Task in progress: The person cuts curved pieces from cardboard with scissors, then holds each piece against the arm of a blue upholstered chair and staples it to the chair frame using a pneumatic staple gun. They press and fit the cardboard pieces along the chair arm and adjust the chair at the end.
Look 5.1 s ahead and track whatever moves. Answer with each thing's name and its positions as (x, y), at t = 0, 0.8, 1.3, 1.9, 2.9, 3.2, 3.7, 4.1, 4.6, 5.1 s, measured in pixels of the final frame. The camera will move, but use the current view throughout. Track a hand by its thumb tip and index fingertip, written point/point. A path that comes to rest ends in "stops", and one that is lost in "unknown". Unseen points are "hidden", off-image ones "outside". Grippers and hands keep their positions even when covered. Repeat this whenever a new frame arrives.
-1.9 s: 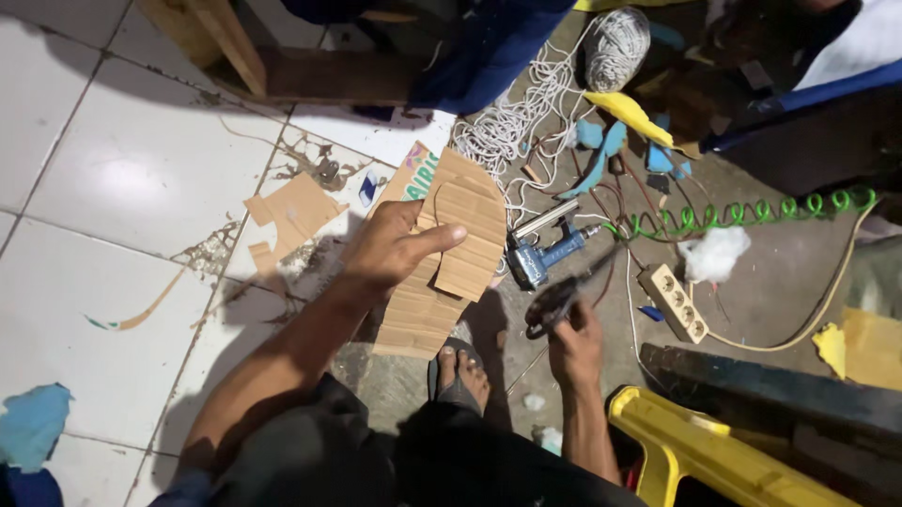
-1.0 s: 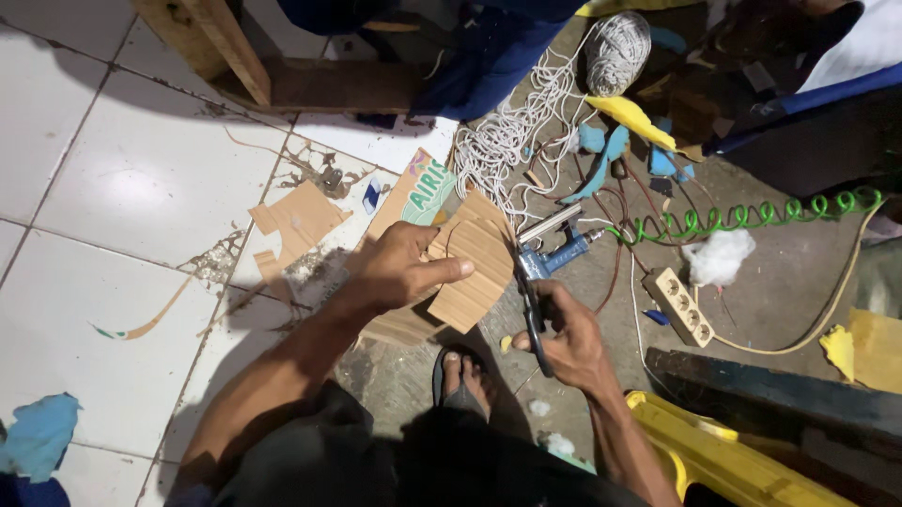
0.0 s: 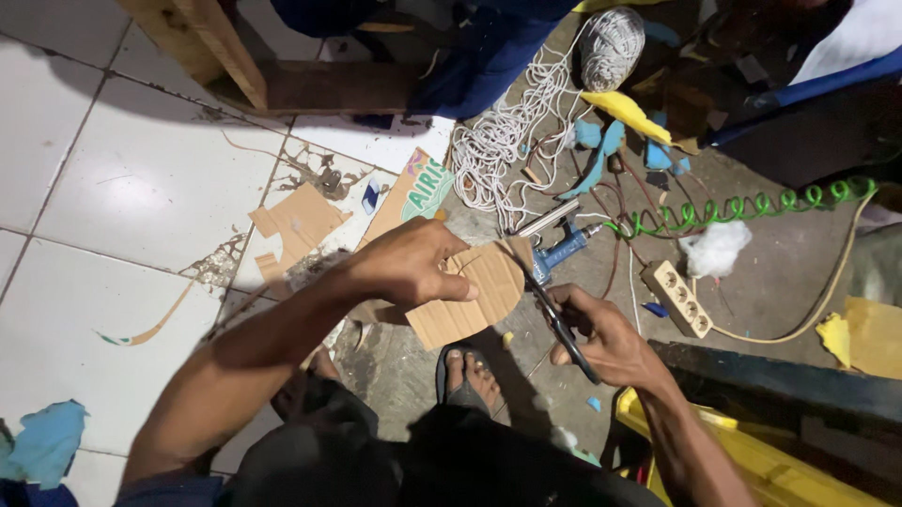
black-handled scissors: (552, 314) (624, 391) (661, 440) (669, 450) (548, 297) (530, 269) (513, 297) (524, 284) (524, 276) (537, 260)
long cardboard strip with rounded end: (462, 293) (450, 370) (352, 318) (396, 316) (421, 248) (436, 196) (466, 243) (472, 219) (479, 211) (478, 199)
curved cardboard piece: hidden hidden hidden hidden hidden hidden (409, 252) (416, 251) (420, 238) (421, 235)
left hand: (463, 294)/(461, 279) (471, 363)/(464, 343) (493, 414)/(493, 382) (497, 424)/(493, 412) (507, 334)/(510, 319) (507, 249)/(514, 226) (461, 265)/(468, 259) (474, 251)/(479, 241) (472, 233)/(475, 221) (472, 213)/(477, 197)
right hand: (543, 364)/(549, 309) (630, 466)/(628, 379) outside/(676, 430) outside/(693, 452) (532, 339)/(546, 307) (505, 294)/(519, 284) (491, 311)/(502, 304) (498, 301)/(512, 295) (497, 294)/(512, 287) (501, 280)/(517, 266)

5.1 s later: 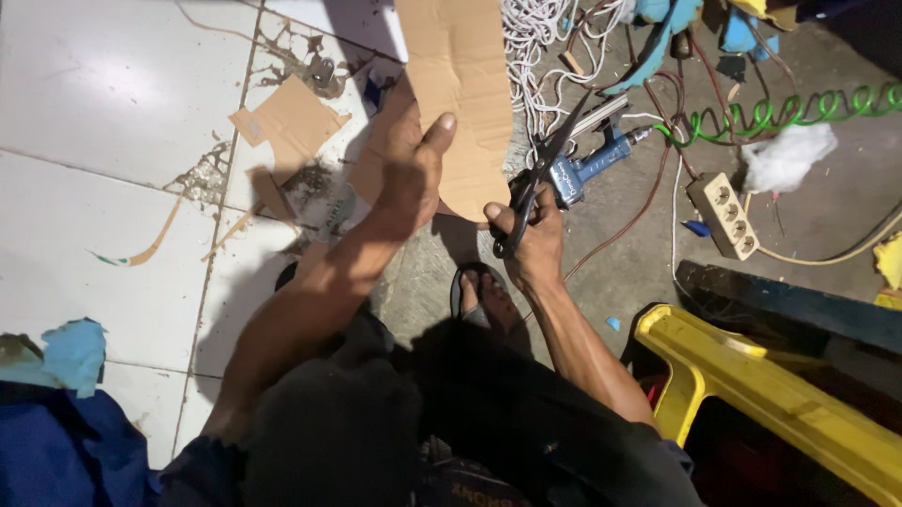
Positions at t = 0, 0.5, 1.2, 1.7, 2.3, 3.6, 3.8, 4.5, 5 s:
black-handled scissors: (536, 183) (508, 210) (533, 271) (527, 268) (521, 267) (524, 274) (525, 277) (532, 196) (568, 185)
long cardboard strip with rounded end: (462, 99) (420, 59) (463, 89) (475, 97) (489, 99) (508, 100) (516, 104) (538, 112) (583, 115)
left hand: (452, 118)/(462, 95) (415, 100)/(421, 59) (453, 139)/(463, 102) (465, 151)/(474, 121) (477, 162)/(483, 136) (490, 170)/(489, 157) (492, 175)/(492, 162) (511, 187)/(516, 178) (531, 195)/(540, 191)
right hand: (489, 208)/(511, 189) (483, 234)/(499, 215) (520, 297)/(524, 260) (514, 298)/(525, 264) (506, 293)/(517, 267) (503, 279)/(504, 250) (501, 282)/(506, 250) (514, 274)/(514, 268) (534, 271)/(521, 282)

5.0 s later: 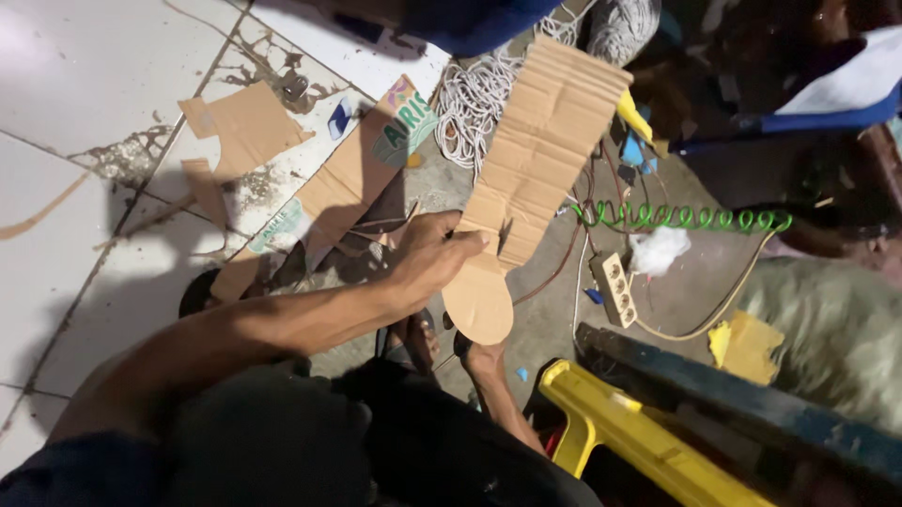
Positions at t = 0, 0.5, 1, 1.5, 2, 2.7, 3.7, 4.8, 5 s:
black-handled scissors: (503, 239) (510, 229) (516, 228) (499, 256) (482, 302) (492, 266) (484, 265) (459, 266) (461, 266)
long cardboard strip with rounded end: (533, 183) (533, 180) (524, 189) (512, 197) (493, 183) (501, 234) (484, 246) (487, 200) (488, 199)
curved cardboard piece: hidden hidden hidden hidden hidden hidden (440, 227) (432, 262) (435, 266)
left hand: (484, 238)/(489, 237) (490, 234)/(495, 232) (486, 245)/(492, 246) (471, 243)/(472, 236) (445, 223)/(447, 215) (470, 268)/(465, 260) (459, 278)/(462, 273) (487, 178)/(493, 188) (486, 175)/(494, 186)
right hand: (465, 310)/(452, 319) (470, 303)/(460, 304) (478, 302)/(471, 293) (498, 294)/(480, 280) (496, 331)/(471, 316) (485, 276)/(469, 255) (485, 264)/(470, 257) (458, 279)/(445, 265) (458, 277)/(444, 263)

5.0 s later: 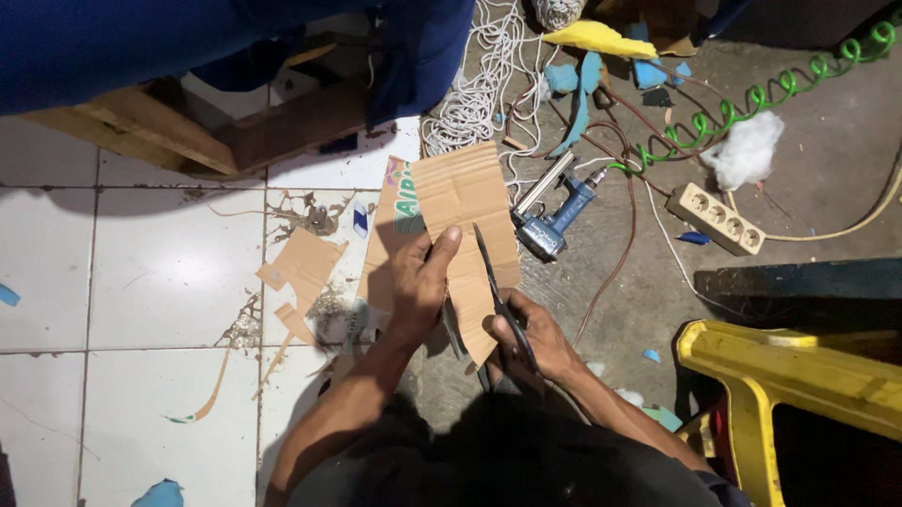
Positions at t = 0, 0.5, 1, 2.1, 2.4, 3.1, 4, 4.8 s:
black-handled scissors: (500, 301) (498, 310) (497, 312) (515, 302) (531, 308) (628, 375) hidden hidden
long cardboard strip with rounded end: (468, 246) (457, 248) (452, 251) (488, 289) (497, 310) (473, 338) (42, 435) outside
curved cardboard piece: (451, 327) hidden hidden (450, 367) (453, 365) hidden outside outside
left hand: (452, 230)/(470, 232) (440, 234)/(457, 236) (435, 232)/(452, 227) (489, 274)/(494, 280) (500, 302)/(505, 309) (490, 339)/(486, 316) (3, 473)/(14, 460) unknown
right hand: (488, 320)/(482, 307) (485, 329)/(486, 317) (480, 333)/(485, 320) (500, 312)/(495, 313) (513, 304)/(512, 306) (599, 306)/(624, 245) (282, 381)/(166, 310) outside

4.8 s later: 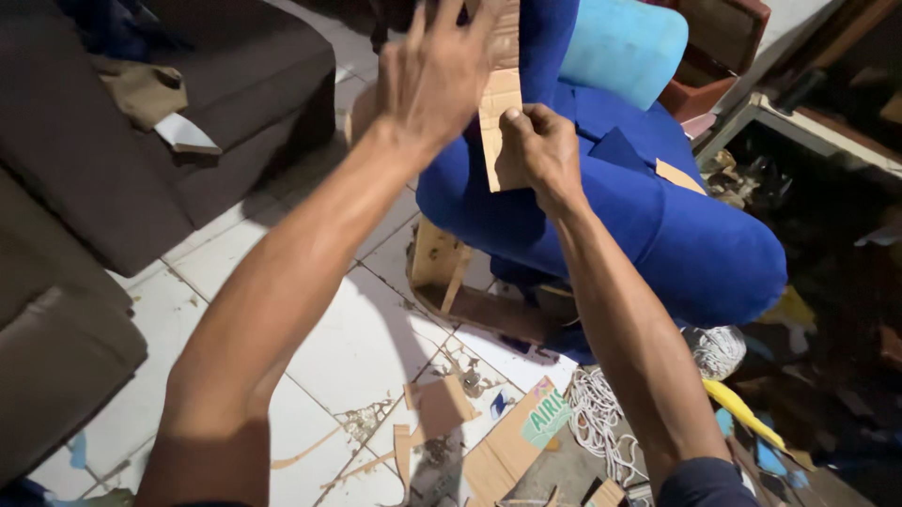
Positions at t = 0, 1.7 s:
curved cardboard piece: (362, 115) (368, 87)
left hand: (479, 36)/outside (484, 16)/(468, 12)

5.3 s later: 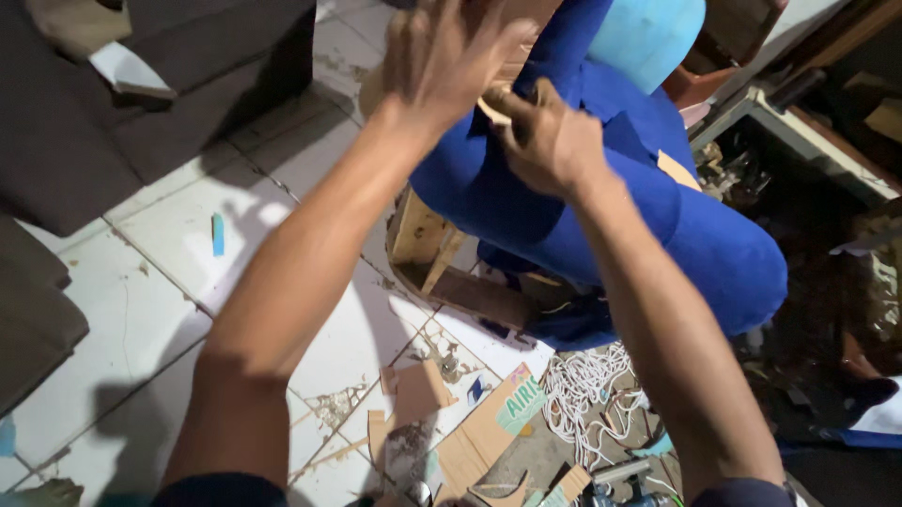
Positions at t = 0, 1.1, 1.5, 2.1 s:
long cardboard strip with rounded end: (505, 77) (541, 405) (532, 412) (547, 415)
curved cardboard piece: (374, 92) outside outside outside
left hand: (514, 41)/outside (614, 441)/(608, 448) (607, 448)/(598, 455) (617, 458)/(608, 464)
right hand: (502, 129)/(488, 93) outside outside outside

